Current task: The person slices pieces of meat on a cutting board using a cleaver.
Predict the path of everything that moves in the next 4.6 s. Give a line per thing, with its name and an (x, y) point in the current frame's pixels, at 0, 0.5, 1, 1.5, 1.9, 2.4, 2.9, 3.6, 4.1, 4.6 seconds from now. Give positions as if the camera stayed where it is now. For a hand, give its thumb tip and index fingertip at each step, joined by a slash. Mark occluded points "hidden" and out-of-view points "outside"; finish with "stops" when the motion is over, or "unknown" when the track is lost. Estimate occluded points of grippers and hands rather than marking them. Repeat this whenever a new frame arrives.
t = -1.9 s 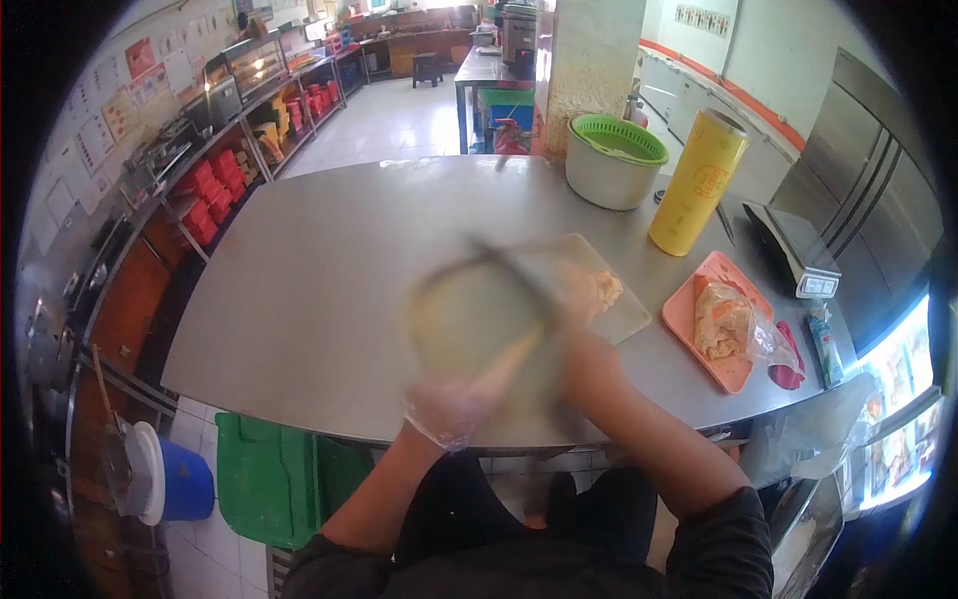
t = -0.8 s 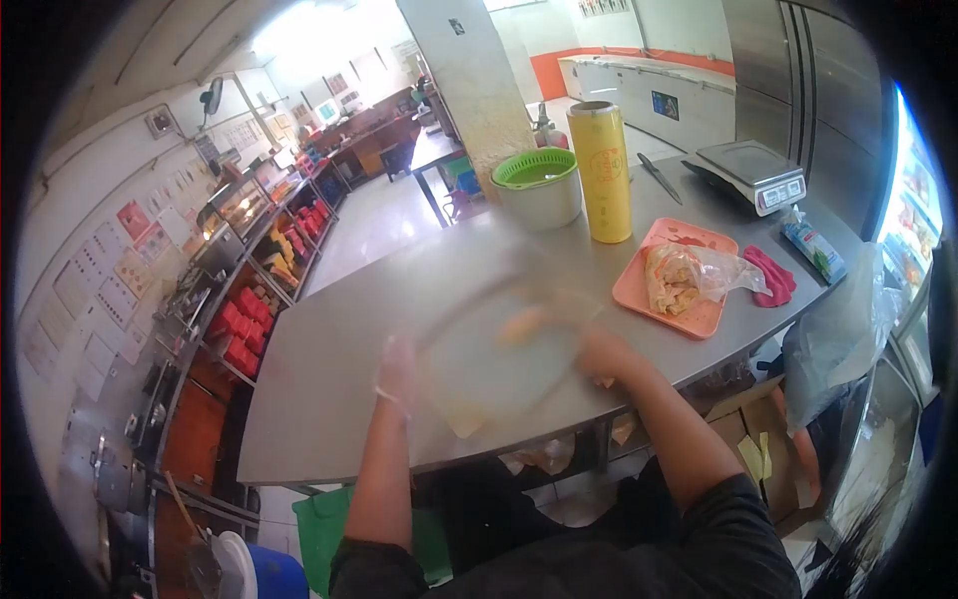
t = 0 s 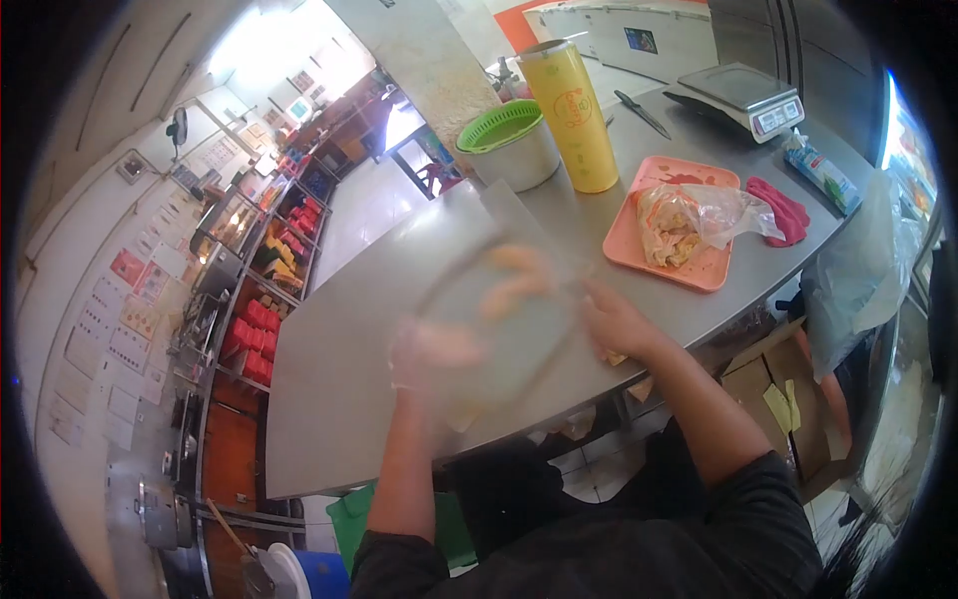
steel cleaver: (536, 247) (543, 239) (539, 241) (542, 240) (539, 241) (527, 253) (527, 248) (469, 324) (457, 335) (433, 333)
pale pink piece of raw meat: (452, 346) (479, 327) (481, 325) (485, 349) (481, 365) (484, 360) (479, 362) (465, 358) (446, 351) (452, 351)
left hand: (427, 327)/(424, 329) (450, 303)/(453, 310) (464, 300)/(469, 309) (456, 358)/(454, 353) (433, 382)/(427, 388) (474, 358)/(465, 357) (451, 331)/(448, 326) (439, 375)/(438, 369) (451, 372)/(451, 368) (454, 375)/(453, 371)
right hand: (567, 303)/(568, 297) (571, 299)/(571, 296) (570, 300)/(571, 299) (571, 299)/(572, 301) (569, 300)/(570, 299) (557, 309)/(560, 305) (558, 304)/(560, 301) (511, 384)/(526, 371) (504, 391)/(508, 381) (476, 362)/(479, 356)

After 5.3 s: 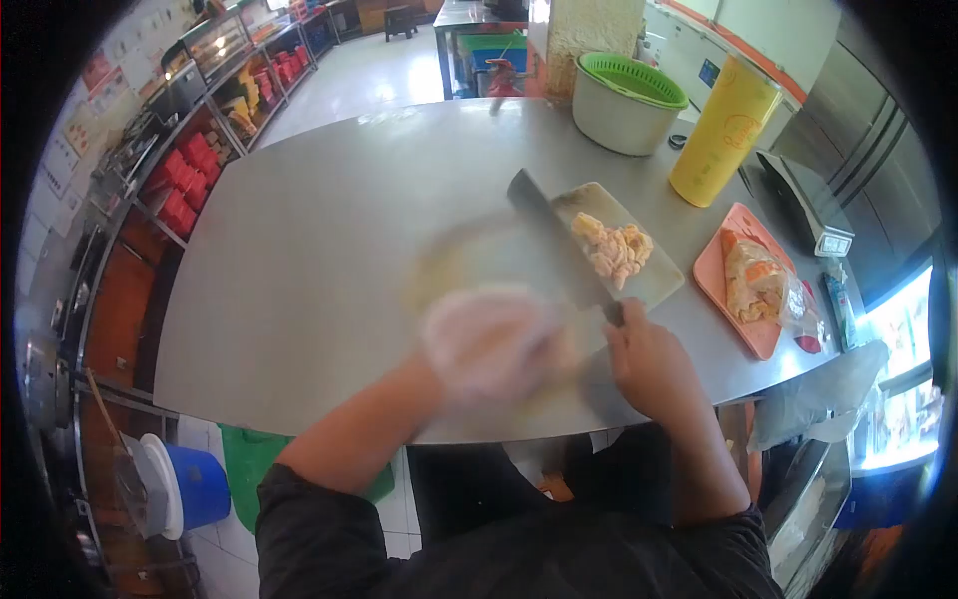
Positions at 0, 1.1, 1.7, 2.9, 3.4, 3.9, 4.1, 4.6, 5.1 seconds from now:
steel cleaver: (566, 252) (671, 242) (596, 284) (543, 257) (597, 355) (623, 312) (611, 288) (669, 264) (673, 269)
pale pink piece of raw meat: (531, 347) (575, 298) (557, 323) (548, 313) (546, 319) (522, 309) (536, 298) (483, 285) (520, 341)
left hand: (541, 352)/(531, 334) (544, 265)/(544, 245) (570, 337)/(548, 323) (543, 335)/(547, 324) (553, 325)/(544, 322) (522, 304)/(505, 313) (525, 281)/(533, 290) (503, 277)/(502, 258) (500, 371)/(496, 361)
right hand: (610, 330)/(624, 320) (669, 344)/(657, 337) (629, 377)/(637, 368) (593, 322)/(593, 314) (648, 422)/(659, 420) (662, 377)/(679, 371) (645, 365)/(655, 355) (682, 349)/(675, 353) (683, 357)/(673, 353)

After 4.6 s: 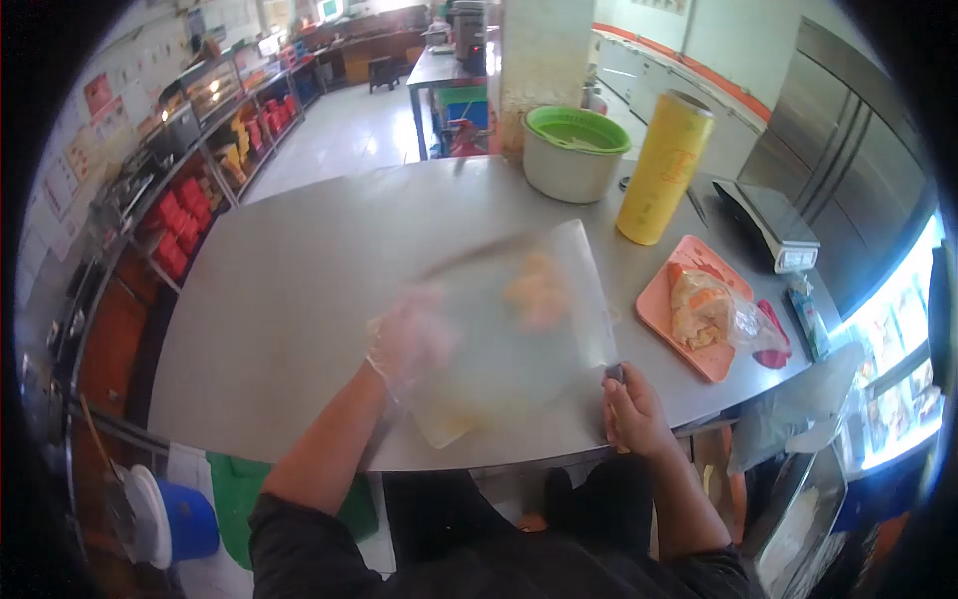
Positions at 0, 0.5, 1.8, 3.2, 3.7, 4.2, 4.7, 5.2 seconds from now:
steel cleaver: (593, 302) (596, 307) (438, 346) (524, 424) (538, 359) (629, 276) (709, 294) (777, 344)
pale pink piece of raw meat: (431, 332) (461, 380) (464, 385) (452, 391) (440, 408) (433, 412) (545, 292) hidden
left hand: (447, 326)/(448, 309) (443, 405)/(442, 398) (459, 397)/(461, 390) (451, 393)/(449, 393) (448, 396)/(440, 396) (452, 404)/(434, 391) (535, 299)/(526, 289) (712, 359)/(709, 336)
right hand: (610, 379)/(606, 384) (613, 386)/(605, 384) (505, 401)/(507, 393) (579, 479)/(594, 468) (576, 422)/(593, 412) (638, 353)/(643, 347) (688, 357)/(686, 344) (731, 386)/(731, 378)

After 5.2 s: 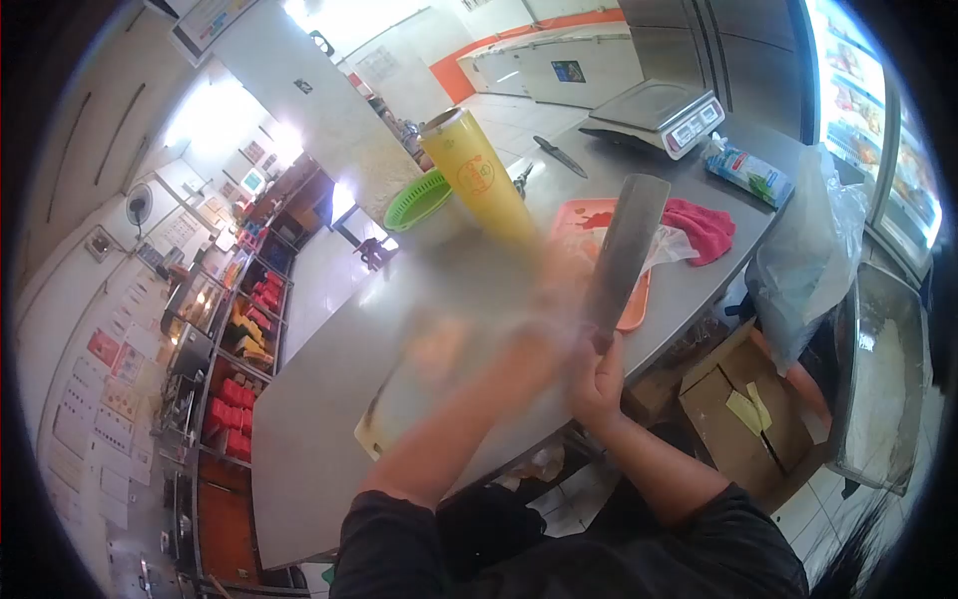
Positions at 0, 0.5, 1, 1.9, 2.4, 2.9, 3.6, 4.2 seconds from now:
steel cleaver: (621, 262) (616, 259) (603, 257) (594, 258) (590, 255) (583, 256) stops
long yellowish piece of raw meat: hidden hidden (545, 290) (469, 281) (328, 314) (326, 387) (401, 403) (366, 421)
left hand: (585, 318)/(574, 299) (572, 293)/(558, 288) (568, 288)/(554, 289) (448, 259)/(446, 256) (266, 260)/(281, 258) (285, 339)/(288, 336) (408, 407)/(404, 403) (343, 387)/(349, 388)
right hand: (582, 342)/(585, 332) (583, 333)/(585, 325) (577, 336)/(581, 325) (569, 336)/(569, 332) stops

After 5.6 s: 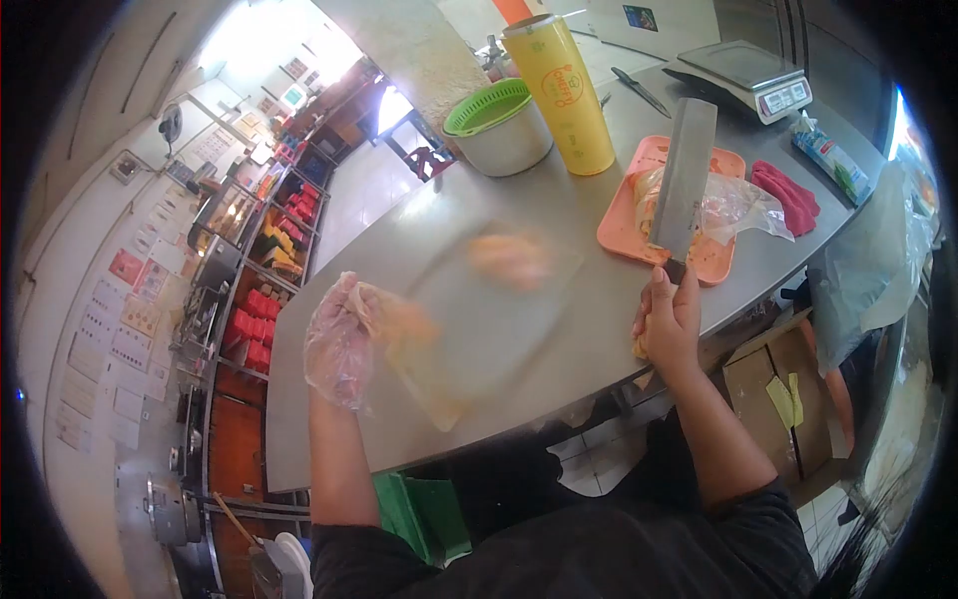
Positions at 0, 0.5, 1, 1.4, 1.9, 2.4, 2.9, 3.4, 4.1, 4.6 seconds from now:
steel cleaver: (683, 187) (684, 188) (679, 188) (681, 184) (674, 188) (624, 191) (620, 191) (591, 197) (452, 284) (453, 298)
long yellowish piece of raw meat: (395, 322) (429, 328) (420, 339) (368, 353) (462, 323) (455, 336) (448, 341) (422, 342) (392, 371) (427, 352)
left hand: (348, 308)/(347, 275) (411, 307)/(416, 289) (390, 292)/(401, 295) (341, 294)/(363, 300) (455, 341)/(446, 330) (448, 331)/(442, 322) (431, 295)/(432, 290) (429, 355)/(424, 352) (398, 378)/(399, 371) (429, 353)/(429, 338)
right hand: (659, 269)/(654, 271) (660, 269)/(656, 270) (658, 268)/(654, 269) (657, 267)/(654, 264) (653, 266)/(651, 268) (624, 274)/(627, 273) (624, 273)/(628, 271) (611, 276)/(612, 272) (486, 305)/(496, 287) (489, 319)/(501, 303)

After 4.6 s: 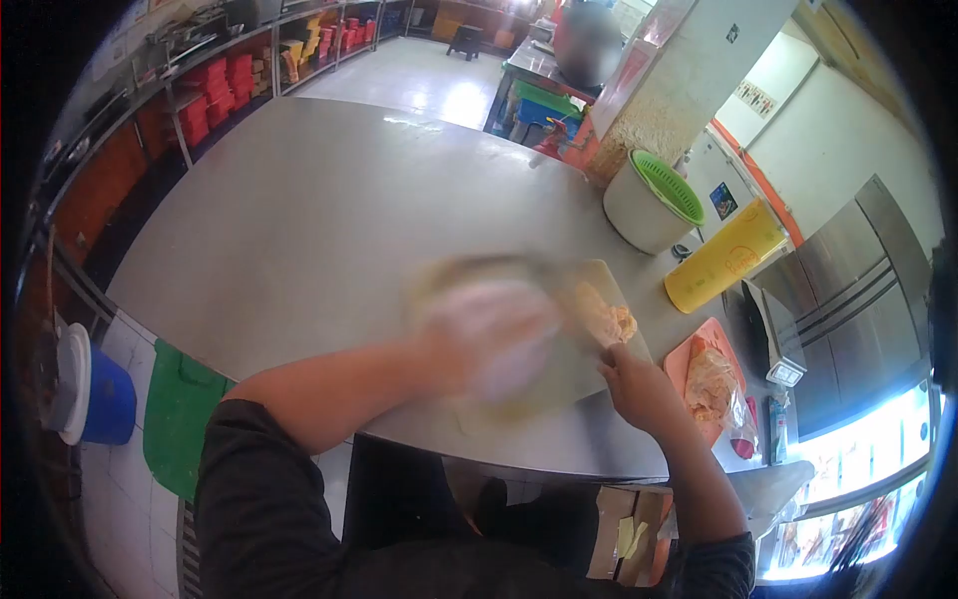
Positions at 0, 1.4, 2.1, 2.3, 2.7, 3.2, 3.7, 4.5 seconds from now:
steel cleaver: (576, 314) (598, 370) (609, 338) (642, 346) (684, 350) (667, 346) (649, 341) (559, 286)
long yellowish piece of raw meat: (512, 338) (516, 336) (524, 338) (515, 334) (544, 348) (546, 349) (541, 348) (520, 365)
left hand: (520, 345)/(523, 326) (522, 342)/(530, 337) (552, 328)/(565, 321) (527, 302)/(533, 306) (571, 314)/(569, 307) (562, 330)/(565, 319) (532, 333)/(526, 313) (541, 329)/(542, 319)
right hand: (605, 369)/(617, 362) (631, 426)/(648, 421) (630, 396)/(640, 397) (644, 419)/(642, 427) (670, 418)/(658, 427) (659, 416)/(648, 425) (645, 411)/(639, 417) (574, 360)/(578, 360)

